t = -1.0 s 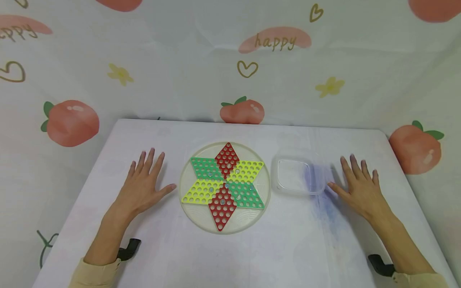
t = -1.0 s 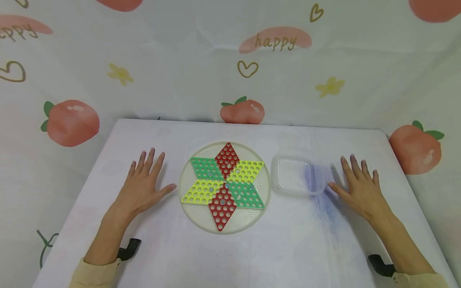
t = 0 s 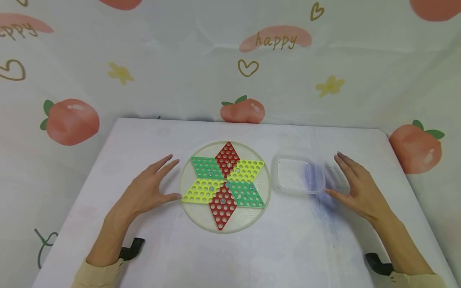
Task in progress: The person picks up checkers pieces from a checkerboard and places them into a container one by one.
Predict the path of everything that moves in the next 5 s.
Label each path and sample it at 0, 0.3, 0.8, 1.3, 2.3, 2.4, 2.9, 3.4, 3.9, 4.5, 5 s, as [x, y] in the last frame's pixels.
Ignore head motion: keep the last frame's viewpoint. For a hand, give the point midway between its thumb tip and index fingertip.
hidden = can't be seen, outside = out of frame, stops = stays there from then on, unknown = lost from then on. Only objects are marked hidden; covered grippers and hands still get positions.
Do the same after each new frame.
right hand: [330, 176] [324, 175] [313, 175] [301, 178] [276, 186] [274, 188] [265, 190] [258, 191] [253, 191] stops

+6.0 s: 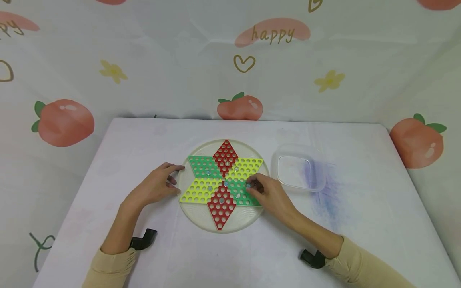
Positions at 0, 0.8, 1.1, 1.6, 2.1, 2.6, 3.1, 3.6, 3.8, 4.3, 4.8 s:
blue glass marble: [249, 186] [255, 178] [265, 170] [279, 164] [288, 156] [292, 153] [288, 154] [282, 159] stops
right hand: [245, 189] [253, 181] [262, 173] [276, 166] [287, 158] [291, 153] [286, 155] [281, 160] stops

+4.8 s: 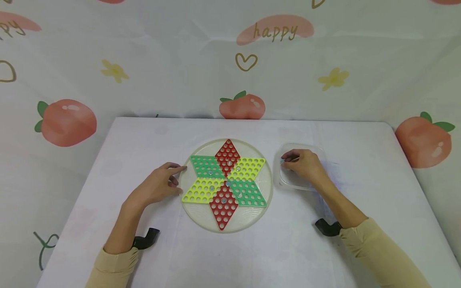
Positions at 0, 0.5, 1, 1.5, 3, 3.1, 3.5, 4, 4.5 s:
right hand: [282, 162] [286, 156] [283, 154] [276, 159] [246, 184] [244, 186] [238, 191] [237, 196] [237, 200]

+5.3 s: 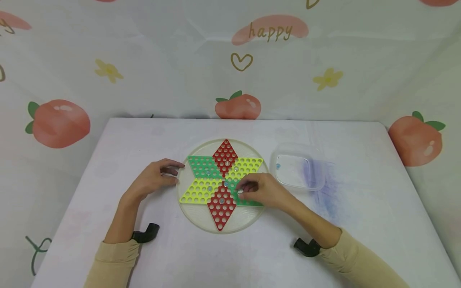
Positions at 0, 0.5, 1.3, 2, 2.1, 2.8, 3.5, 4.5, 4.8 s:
clear white glass marble: [240, 191] [247, 184] [265, 168] [280, 162] [282, 161] [289, 159] [287, 157] [282, 160] [280, 161]
right hand: [236, 196] [244, 188] [263, 171] [276, 164] [280, 163] [287, 160] [286, 159] [281, 161] [279, 162]

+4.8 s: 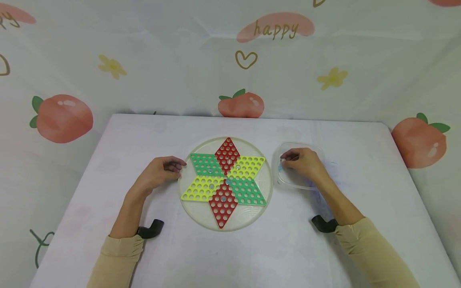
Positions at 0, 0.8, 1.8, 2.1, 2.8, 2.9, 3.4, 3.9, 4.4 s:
right hand: [281, 162] [281, 163] [276, 159] [268, 160] [248, 162] [247, 161] [240, 159] [238, 160] [239, 165]

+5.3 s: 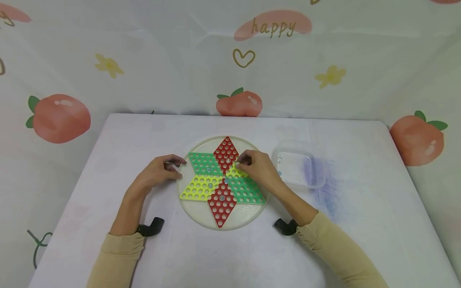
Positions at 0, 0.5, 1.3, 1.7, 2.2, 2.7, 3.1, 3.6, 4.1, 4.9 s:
clear white glass marble: [237, 164] [243, 159] [263, 153] [271, 152] [282, 152] [288, 153] [287, 156] [284, 159] [281, 161] [280, 163]
right hand: [236, 165] [241, 160] [261, 154] [269, 153] [279, 153] [286, 154] [285, 157] [283, 160] [280, 163] [278, 164]

